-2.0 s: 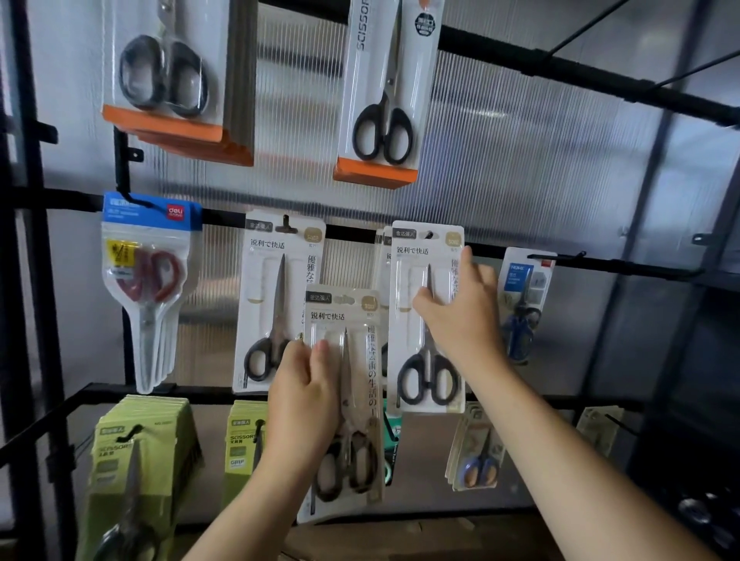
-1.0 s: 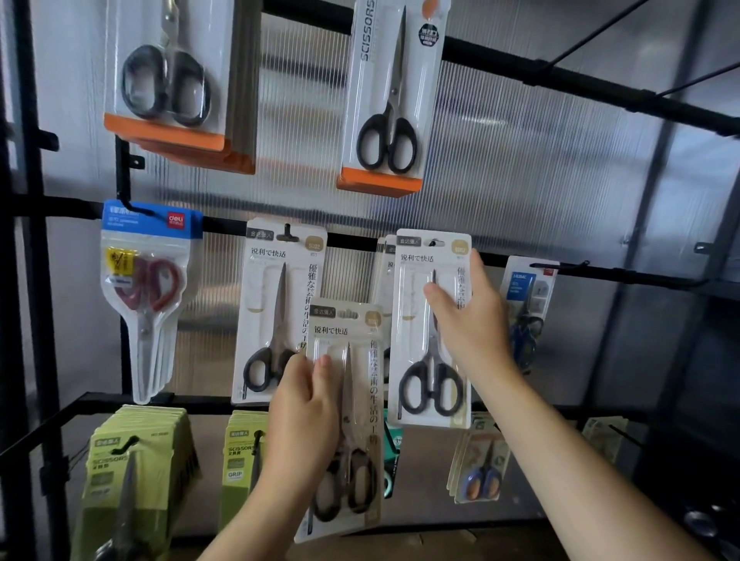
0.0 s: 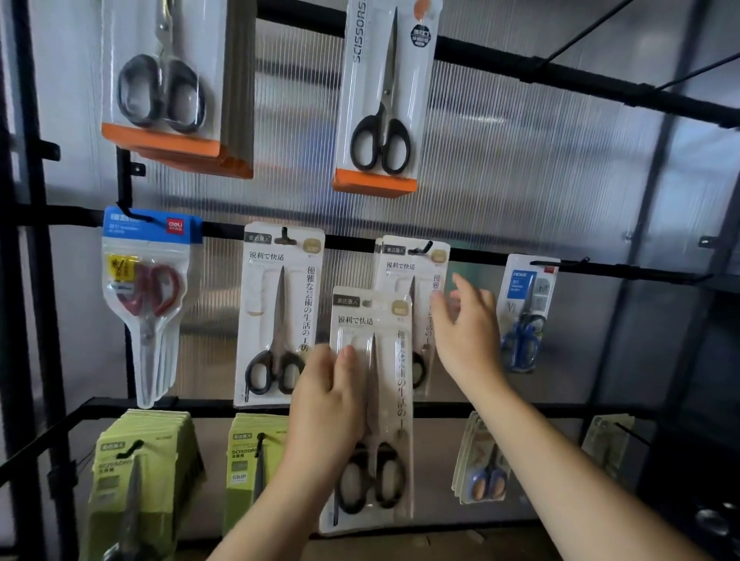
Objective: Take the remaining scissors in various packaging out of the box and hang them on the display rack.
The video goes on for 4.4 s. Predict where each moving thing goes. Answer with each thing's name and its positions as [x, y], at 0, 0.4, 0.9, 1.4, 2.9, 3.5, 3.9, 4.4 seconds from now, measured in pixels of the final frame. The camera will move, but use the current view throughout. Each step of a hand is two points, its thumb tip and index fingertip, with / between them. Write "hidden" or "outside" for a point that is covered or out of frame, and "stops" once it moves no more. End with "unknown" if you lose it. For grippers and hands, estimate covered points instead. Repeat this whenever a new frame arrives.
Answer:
white carded black scissors: [372, 411] [413, 340] [418, 339] [399, 309] hidden hidden [400, 294] [400, 294]
white carded black scissors: hidden hidden hidden hidden outside outside outside [424, 477]
left hand: [345, 342]/[342, 379] [403, 278]/[399, 311] [407, 282]/[404, 302] [392, 343]/[366, 325] outside outside [359, 517]/[359, 527] [386, 364]/[382, 364]
right hand: [434, 288]/[452, 267] [447, 261]/[466, 227] [446, 266]/[459, 238] [426, 295]/[462, 260] outside outside [411, 547]/[402, 554] [437, 402]/[442, 364]

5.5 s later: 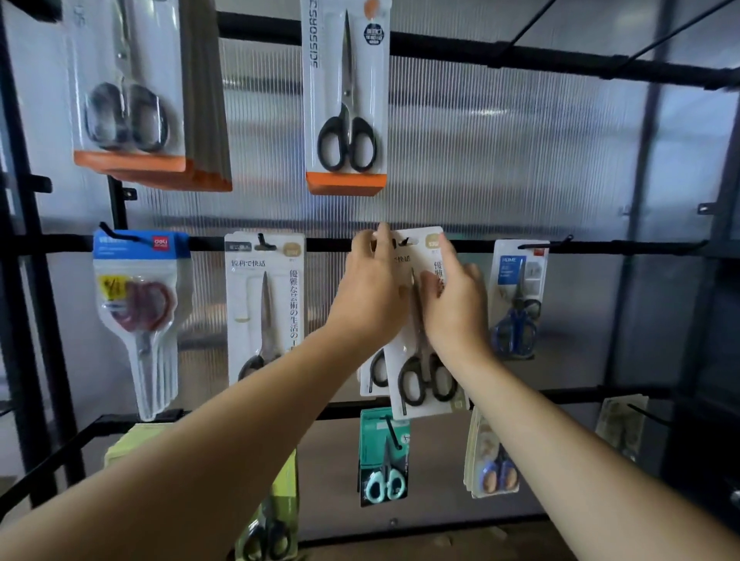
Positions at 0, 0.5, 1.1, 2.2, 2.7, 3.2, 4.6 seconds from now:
white carded black scissors: [419, 324] [409, 324] [404, 311] stops
left hand: [400, 280]/[380, 221] [393, 283]/[380, 230] [379, 478]/[374, 406] outside outside outside outside
right hand: [430, 268]/[444, 225] [418, 272]/[435, 233] [406, 461]/[443, 412] outside outside outside outside

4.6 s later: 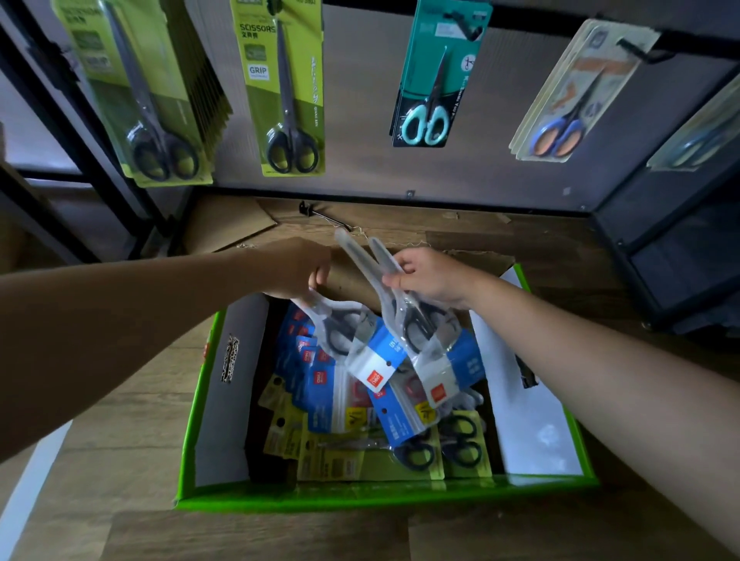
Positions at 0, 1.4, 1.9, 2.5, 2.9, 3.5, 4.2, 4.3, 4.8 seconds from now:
blue-white pouch of dark scissors: [343, 327] [375, 274] [411, 224] [357, 247] [385, 190] outside hidden hidden hidden
blue-white pouch of dark scissors: [416, 326] [392, 266] [426, 239] [378, 242] [395, 215] outside outside outside outside
blue-white pouch of dark scissors: [437, 326] [403, 274] [441, 242] [384, 253] [399, 227] outside outside outside outside
left hand: [319, 311]/[323, 287] [375, 223]/[389, 219] [429, 231]/[435, 213] [377, 265]/[382, 232] [382, 228]/[399, 181] outside outside outside unknown
right hand: [382, 281]/[379, 275] [374, 206]/[374, 198] [426, 149]/[433, 148] [401, 238]/[408, 184] [401, 251]/[407, 208] [355, 56]/[372, 50] outside unknown

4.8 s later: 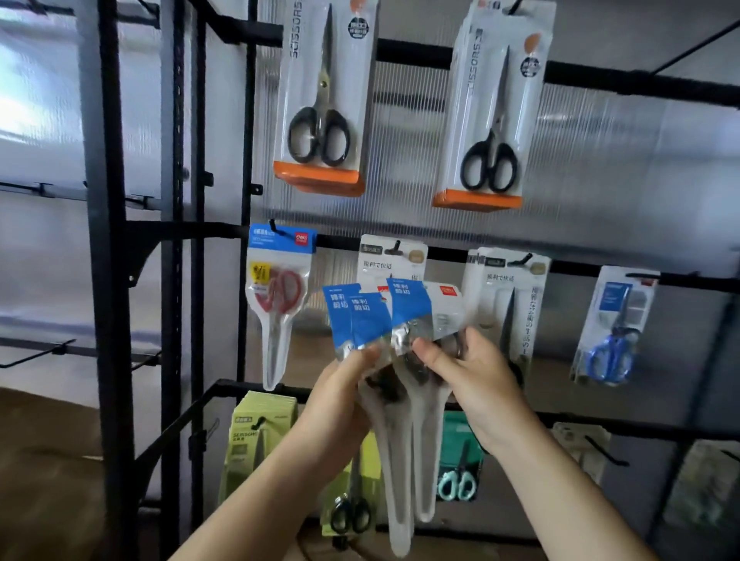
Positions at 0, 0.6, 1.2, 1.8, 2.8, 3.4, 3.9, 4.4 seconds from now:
blue-white pouch of dark scissors: [424, 359] [480, 370] [548, 348] [646, 340] outside outside outside outside
blue-white pouch of dark scissors: [379, 368] [439, 371] [498, 340] [604, 335] outside outside outside outside
blue-white pouch of dark scissors: [346, 347] [395, 357] [472, 330] [581, 313] outside outside outside outside
left hand: [388, 346]/[408, 335] [435, 353]/[456, 347] [527, 348]/[511, 327] [629, 338]/[613, 317] outside outside outside outside
right hand: [413, 342]/[419, 325] [481, 349]/[470, 335] [541, 327]/[546, 311] [663, 291]/[655, 283] outside outside outside outside

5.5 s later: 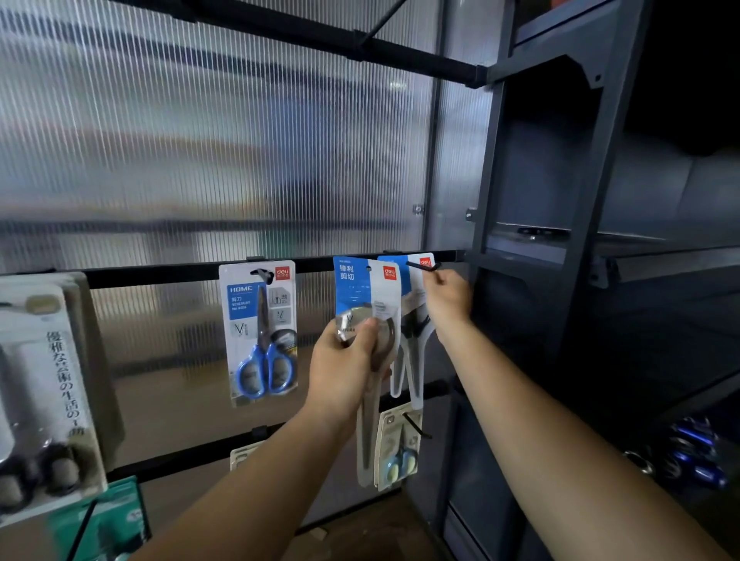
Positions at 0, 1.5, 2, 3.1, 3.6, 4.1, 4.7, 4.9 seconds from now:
blue-white pouch of dark scissors: [369, 330] [407, 312] [396, 343] hidden hidden hidden hidden hidden
left hand: [372, 317]/[377, 315] [407, 340]/[383, 282] outside/[266, 510] outside outside outside outside outside
right hand: [429, 270]/[423, 282] [429, 281]/[442, 283] outside/[295, 510] outside outside outside outside outside

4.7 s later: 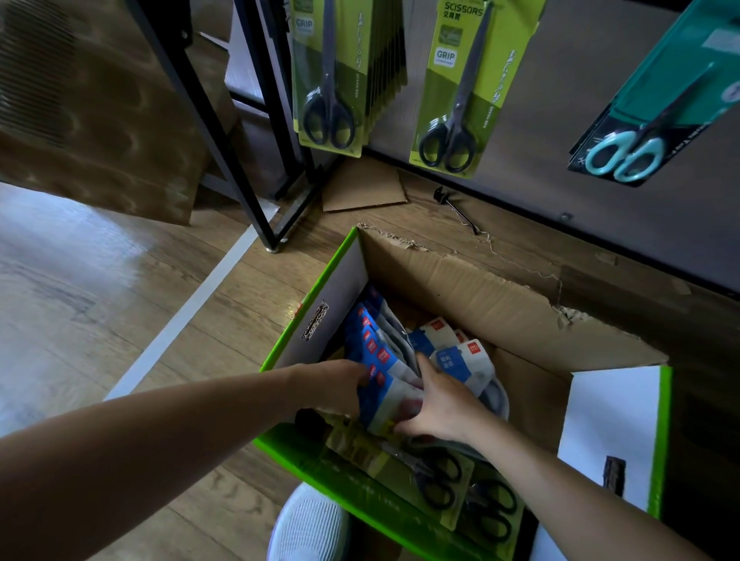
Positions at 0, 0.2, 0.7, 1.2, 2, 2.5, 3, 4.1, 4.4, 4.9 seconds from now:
bunch of red scissors pouches: [379, 370] [386, 363] [384, 362] [380, 364] [495, 270] outside hidden hidden hidden hidden
blue-topped red scissors pouch: [402, 403] [409, 390] [403, 389] [402, 385] [539, 292] outside hidden hidden hidden hidden
left hand: [361, 410]/[370, 382] [366, 387]/[375, 362] [357, 389]/[356, 379] [351, 393]/[351, 380] [472, 254]/[501, 274] [573, 109]/[606, 154] [606, 23]/[583, 77] unknown
right hand: [391, 431]/[410, 348] [398, 413]/[419, 349] [389, 406]/[410, 346] [388, 408]/[402, 362] [486, 266]/[481, 257] [633, 140]/[608, 135] [640, 39]/[613, 52] unknown

